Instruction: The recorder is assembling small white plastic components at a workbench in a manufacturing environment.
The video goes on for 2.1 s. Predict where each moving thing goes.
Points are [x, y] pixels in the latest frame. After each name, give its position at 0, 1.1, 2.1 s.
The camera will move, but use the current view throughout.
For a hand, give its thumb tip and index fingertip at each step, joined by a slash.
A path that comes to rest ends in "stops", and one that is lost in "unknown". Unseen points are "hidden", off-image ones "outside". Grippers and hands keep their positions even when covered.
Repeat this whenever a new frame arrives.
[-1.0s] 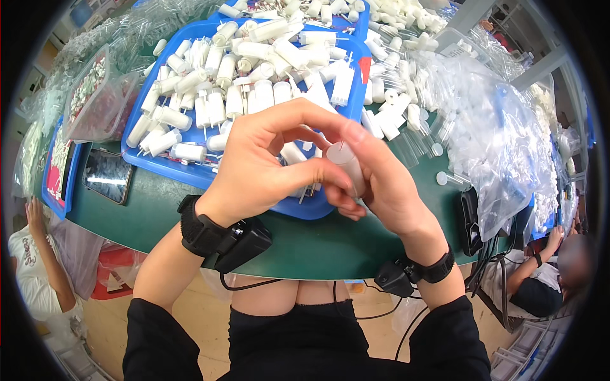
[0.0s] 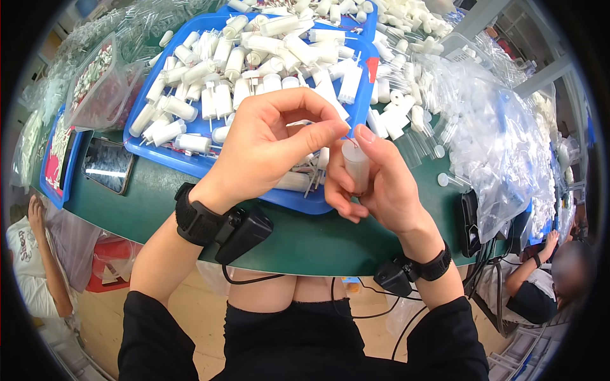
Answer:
white plastic cylinder with thin wire: [356, 165] [350, 157] [356, 107]
left hand: [334, 131]/[338, 126] [329, 116]/[333, 113] [325, 126]/[323, 102]
right hand: [364, 123]/[353, 188] [375, 108]/[336, 162] [393, 107]/[379, 102]

